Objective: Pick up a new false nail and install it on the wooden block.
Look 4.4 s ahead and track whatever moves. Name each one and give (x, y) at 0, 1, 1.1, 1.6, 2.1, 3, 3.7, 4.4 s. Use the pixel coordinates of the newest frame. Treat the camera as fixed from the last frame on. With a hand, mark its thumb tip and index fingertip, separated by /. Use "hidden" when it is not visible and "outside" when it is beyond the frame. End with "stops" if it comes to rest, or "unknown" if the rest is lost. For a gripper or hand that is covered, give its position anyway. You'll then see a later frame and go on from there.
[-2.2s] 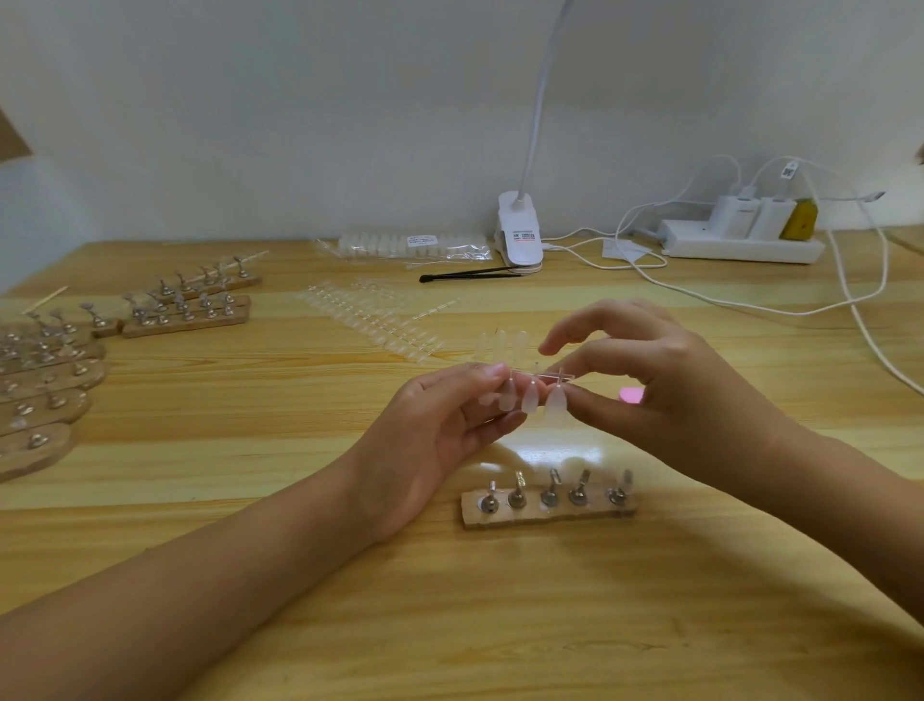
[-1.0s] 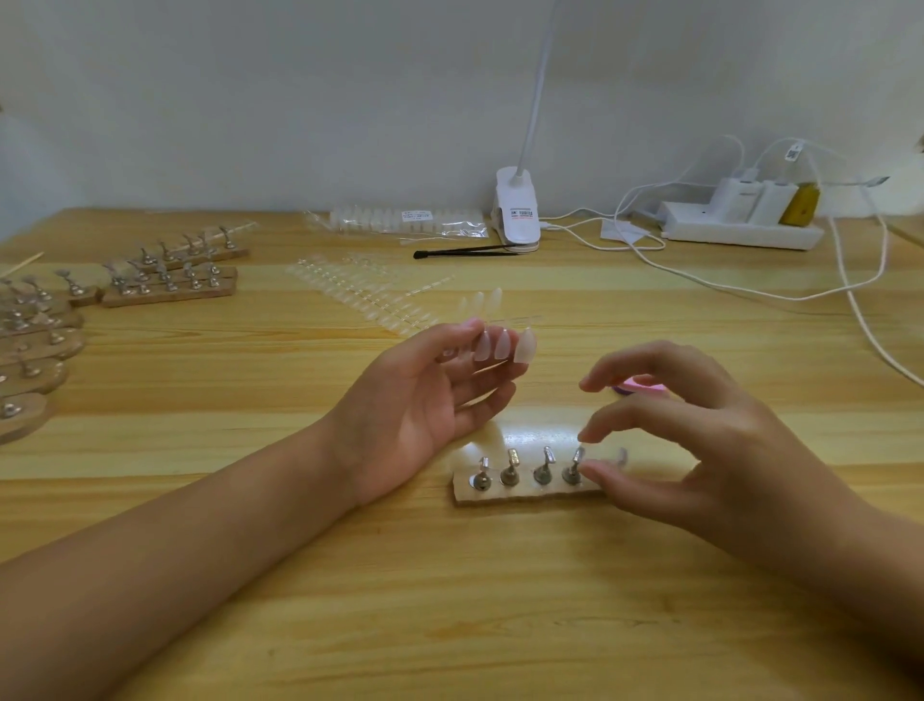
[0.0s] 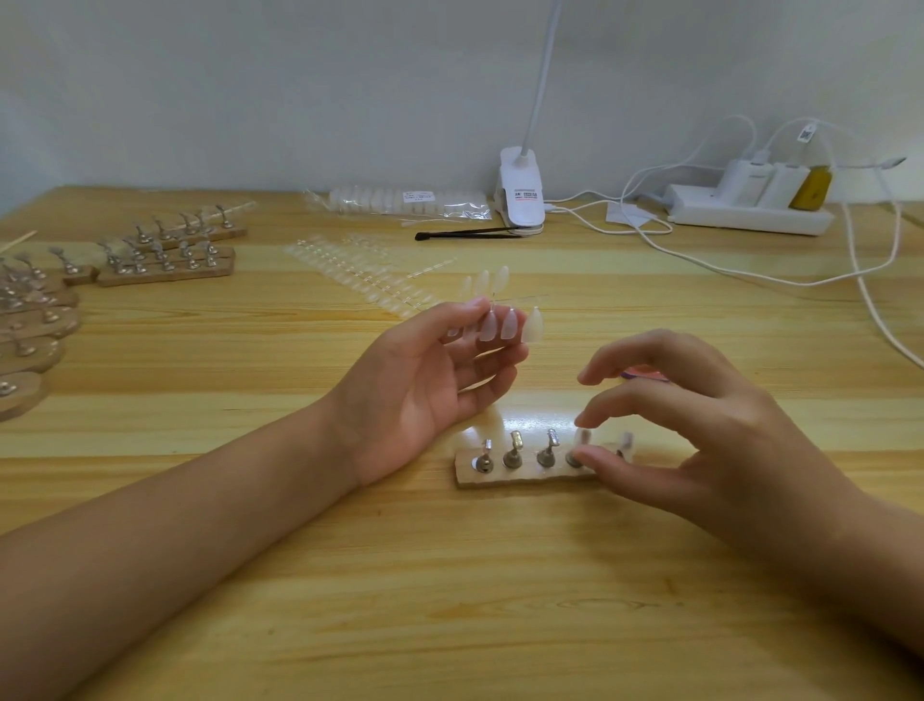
clear strip of false nails: (498, 305) (515, 334) (509, 333) (492, 327) (536, 333) (486, 295) (471, 281) (494, 301)
clear false nail: hidden hidden hidden (514, 327) (548, 287) (560, 321) (551, 435) (550, 436)
left hand: (492, 302)/(510, 320) (520, 325)/(548, 356) (522, 323)/(553, 350) (507, 316)/(542, 340) (520, 326)/(561, 348) (480, 290)/(503, 305) (467, 287)/(493, 295) (490, 300)/(517, 318)
right hand: (581, 447)/(585, 428) (569, 302)/(565, 285) (540, 292)/(530, 278) (511, 336)/(522, 328) (534, 283)/(545, 310) (565, 334)/(561, 308) (555, 442)/(548, 418) (618, 321)/(589, 302)

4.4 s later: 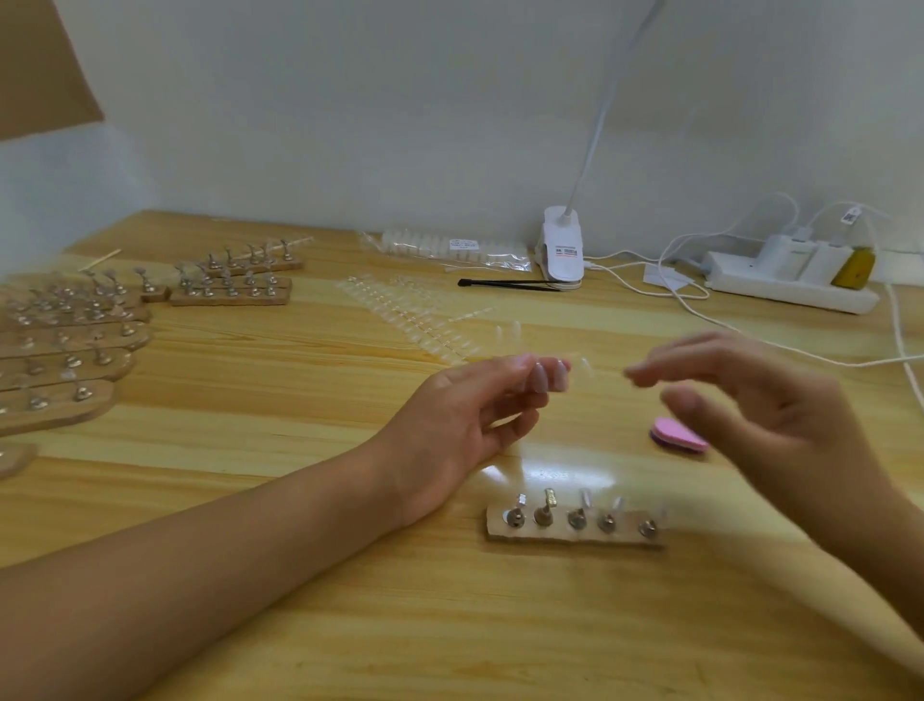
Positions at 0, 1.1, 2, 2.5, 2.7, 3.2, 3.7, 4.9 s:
clear strip of false nails: (537, 358) (578, 413) (507, 347) (503, 333) (503, 334) (531, 349) (523, 379) (385, 378)
clear false nail: hidden (583, 345) (577, 364) (551, 494) stops
clear false nail: hidden hidden hidden hidden hidden hidden (523, 356) (592, 351)
left hand: (534, 357)/(558, 376) (576, 417)/(602, 411) (517, 352)/(538, 356) (505, 338)/(523, 341) (504, 336)/(515, 342) (521, 345)/(556, 359) (555, 379)/(578, 406) (448, 320)/(443, 307)
right hand: (661, 394)/(633, 371) (590, 345)/(566, 355) (588, 380)/(571, 358) (563, 510)/(540, 484) (554, 511)/(535, 486) (575, 480)/(553, 453) (531, 364)/(526, 360) (611, 358)/(591, 370)

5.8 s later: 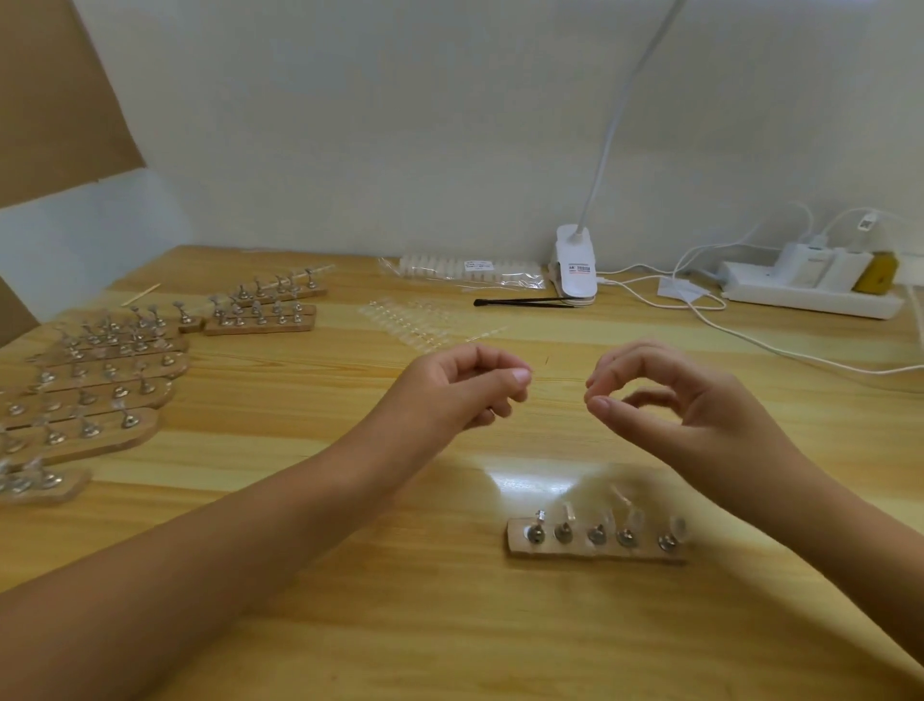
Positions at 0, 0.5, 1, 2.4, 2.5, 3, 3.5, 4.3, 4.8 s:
wooden block with metal nail stands: (596, 542) (596, 542) (596, 542) (596, 542) (596, 542) (596, 542) (596, 542) (608, 597) (600, 605)
metal stand with a false nail: (670, 539) (670, 539) (670, 539) (670, 539) (670, 539) hidden hidden (664, 544) (601, 513)
clear false nail: (635, 519) (635, 519) (635, 519) (635, 519) (635, 519) hidden hidden (642, 546) (605, 542)
clear false nail: (606, 516) (606, 516) (606, 516) (606, 516) (606, 516) (606, 516) (606, 516) (619, 564) (601, 573)
clear false nail: (569, 513) (569, 513) (569, 513) (569, 513) (569, 513) (569, 513) (569, 513) (592, 584) (601, 619)
clear false nail: (589, 395) (594, 402) (598, 409) (533, 397) (534, 400) (556, 498) (536, 519) (572, 614) (608, 667)
left hand: (525, 375)/(534, 376) (534, 413)/(541, 411) (544, 409)/(560, 424) (534, 394)/(545, 407) (540, 397)/(549, 410) (518, 379)/(549, 400) (520, 382)/(547, 400) (577, 490)/(591, 501) (609, 529)/(629, 507)
right hand: (598, 409)/(588, 404) (630, 505)/(607, 485) (604, 416)/(597, 416) (543, 414)/(534, 387) (543, 418)/(534, 394) (560, 518)/(556, 493) (538, 529)/(543, 511) (707, 423)/(649, 396) (706, 407)/(654, 382)

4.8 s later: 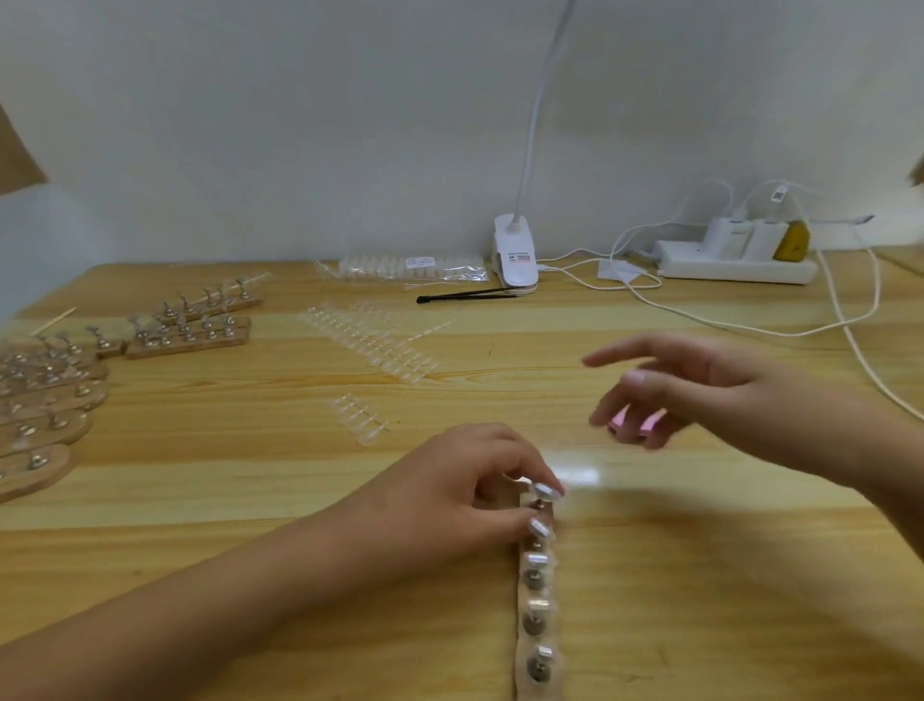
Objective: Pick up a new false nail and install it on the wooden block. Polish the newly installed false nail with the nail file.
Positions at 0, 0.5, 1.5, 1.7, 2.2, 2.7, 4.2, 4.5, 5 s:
pink and purple nail file: (635, 426) (636, 429) (552, 426) (551, 443) (562, 403) (542, 444) (559, 412) (556, 449) (565, 412)
metal stand with a false nail: (541, 499) (547, 488) (522, 423) (524, 431) (527, 429) (525, 430) (538, 449) (538, 448) (542, 457)
left hand: (548, 514)/(566, 490) (550, 507)/(548, 491) (528, 431)/(533, 405) (527, 438)/(539, 418) (530, 433)/(532, 416) (521, 431)/(533, 418) (536, 453)/(542, 440) (533, 456)/(543, 441) (537, 464)/(542, 450)
right hand: (626, 384)/(582, 364) (613, 436)/(579, 421) (566, 431)/(540, 395) (557, 443)/(538, 413) (578, 406)/(556, 373) (554, 449)/(541, 410) (574, 407)/(544, 371) (558, 437)/(528, 411) (577, 404)/(551, 380)

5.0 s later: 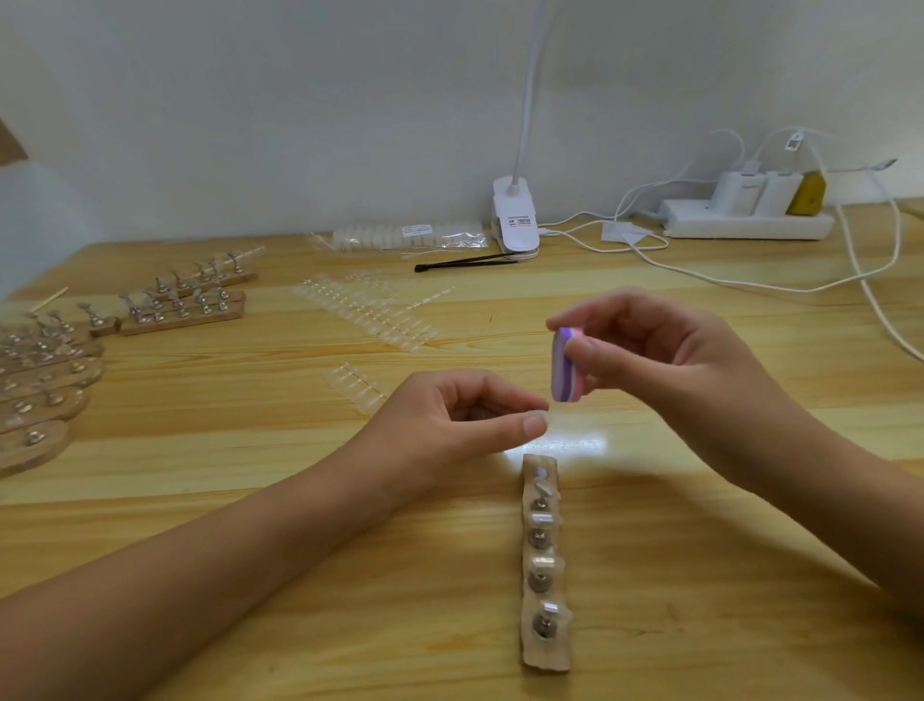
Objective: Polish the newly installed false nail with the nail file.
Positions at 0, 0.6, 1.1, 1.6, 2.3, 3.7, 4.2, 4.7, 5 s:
pink and purple nail file: (567, 364) (555, 398) (570, 360) (570, 416) (575, 367) (534, 387) (557, 409) (543, 389) (539, 387)
metal stand with a false nail: (544, 415) (536, 398) (546, 411) (546, 407) (533, 400) (542, 423) (532, 398) (521, 377) (520, 371)
left hand: (540, 423)/(544, 411) (535, 410)/(542, 400) (540, 420)/(545, 408) (539, 416)/(547, 403) (542, 411)/(550, 388) (551, 435)/(552, 411) (528, 409)/(540, 397) (521, 386)/(532, 378) (519, 378)/(528, 370)
right hand: (579, 358)/(552, 336) (558, 386)/(534, 367) (579, 355)/(554, 331) (563, 402)/(539, 387) (585, 357)/(554, 326) (539, 380)/(505, 356) (553, 385)/(518, 369) (554, 378)/(518, 358) (555, 380)/(521, 353)

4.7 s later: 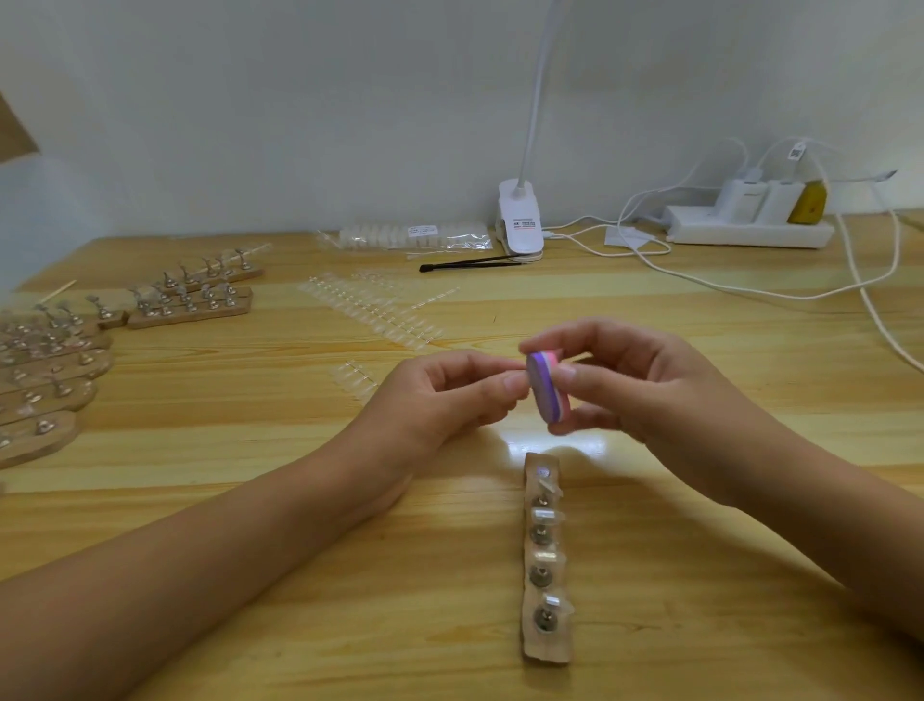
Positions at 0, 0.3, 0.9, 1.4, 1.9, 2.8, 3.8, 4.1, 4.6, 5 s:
pink and purple nail file: (547, 387) (544, 386) (543, 388) (545, 373) (550, 387) (551, 396) (582, 344) (576, 352) (574, 358) (571, 363)
metal stand with a false nail: (525, 376) (525, 370) (525, 372) (532, 388) (528, 379) (532, 383) (543, 433) (549, 445) (547, 451) (547, 459)
left hand: (526, 384)/(536, 377) (523, 376)/(532, 369) (526, 379)/(532, 370) (531, 399)/(544, 385) (528, 389)/(534, 378) (534, 392)/(535, 384) (546, 410)/(543, 419) (554, 444)/(546, 446) (541, 456)/(544, 447) (543, 459)/(540, 454)
right hand: (558, 376)/(523, 357) (559, 379)/(526, 352) (557, 380)/(529, 354) (561, 361)/(524, 337) (561, 376)/(529, 351) (562, 388)/(533, 363) (598, 340)/(572, 316) (591, 345)/(566, 321) (586, 353)/(561, 326) (583, 356)/(559, 331)

